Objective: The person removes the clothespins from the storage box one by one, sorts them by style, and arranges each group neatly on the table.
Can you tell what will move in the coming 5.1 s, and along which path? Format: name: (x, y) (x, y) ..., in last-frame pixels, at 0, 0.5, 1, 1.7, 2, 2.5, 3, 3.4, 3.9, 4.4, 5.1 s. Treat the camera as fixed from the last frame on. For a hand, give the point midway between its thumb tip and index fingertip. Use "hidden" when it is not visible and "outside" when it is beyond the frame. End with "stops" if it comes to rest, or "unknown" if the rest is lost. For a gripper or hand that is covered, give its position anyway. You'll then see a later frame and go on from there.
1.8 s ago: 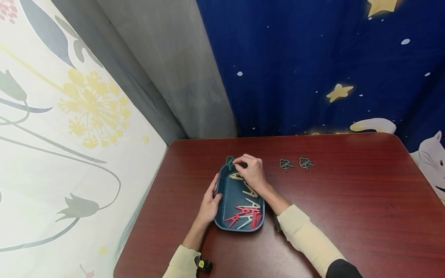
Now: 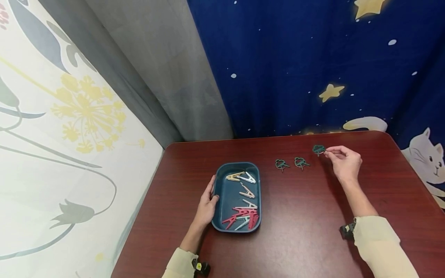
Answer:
dark green wire clip: (318, 150) (321, 158) stops
right hand: (324, 150) (326, 158) (326, 161) (329, 164) (328, 164) (327, 163) (329, 157) (321, 135) (284, 128) (253, 142) (222, 178)

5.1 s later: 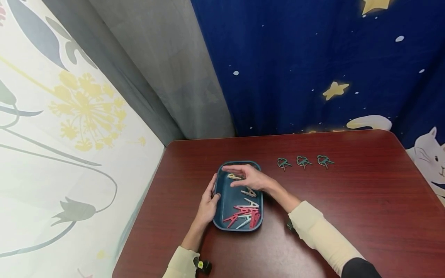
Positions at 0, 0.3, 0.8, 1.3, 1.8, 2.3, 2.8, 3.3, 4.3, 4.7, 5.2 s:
red plastic clothespin: (243, 209) (243, 209) (243, 209) (243, 209) (243, 210) (243, 210) (245, 211) (244, 211) (237, 197) (238, 187) (255, 161)
right hand: (224, 177) (220, 191) (221, 201) (227, 208) (230, 209) (230, 210) (232, 208) (233, 206) (235, 197) (238, 184) (257, 163)

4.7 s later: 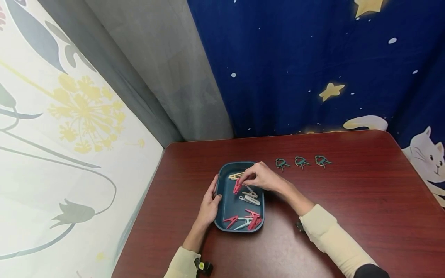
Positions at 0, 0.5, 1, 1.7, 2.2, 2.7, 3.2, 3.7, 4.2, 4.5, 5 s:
red plastic clothespin: (237, 187) (253, 162) (275, 153) (280, 170) (279, 177) (278, 179) (276, 181) stops
right hand: (237, 185) (255, 163) (278, 157) (282, 173) (280, 181) (278, 185) (275, 188) (274, 191) (275, 189) (273, 180) (237, 189)

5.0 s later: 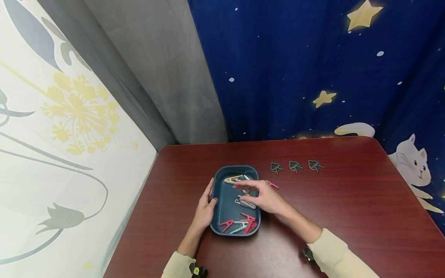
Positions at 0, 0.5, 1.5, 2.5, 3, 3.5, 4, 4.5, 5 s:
red plastic clothespin: (227, 225) (227, 225) (226, 224) (223, 218) (221, 215) (222, 205) (226, 182) (250, 167) (279, 164)
right hand: (234, 192) (221, 216) (217, 224) (217, 219) (215, 219) (215, 208) (223, 184) (246, 173) (277, 170)

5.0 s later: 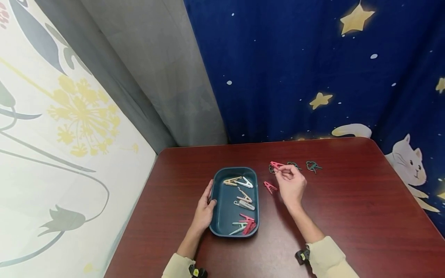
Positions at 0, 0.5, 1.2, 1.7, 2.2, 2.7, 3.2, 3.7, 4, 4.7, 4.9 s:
red plastic clothespin: (277, 165) (286, 171) (286, 180) stops
right hand: (275, 171) (288, 174) (287, 184) (285, 189) (286, 190) (288, 190) (279, 166) (240, 179) (229, 204) (234, 215) (236, 214)

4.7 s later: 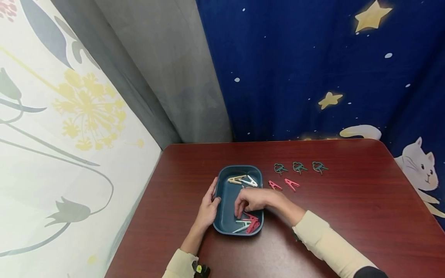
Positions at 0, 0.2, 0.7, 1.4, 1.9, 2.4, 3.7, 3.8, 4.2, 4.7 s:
red plastic clothespin: (252, 219) (252, 219) (251, 219) (241, 215) (239, 201) (251, 174) (310, 168) (310, 168) (309, 174) (308, 180)
right hand: (239, 214) (240, 212) (240, 213) (237, 210) (237, 198) (255, 175) (312, 171) (313, 172) (311, 177) (310, 183)

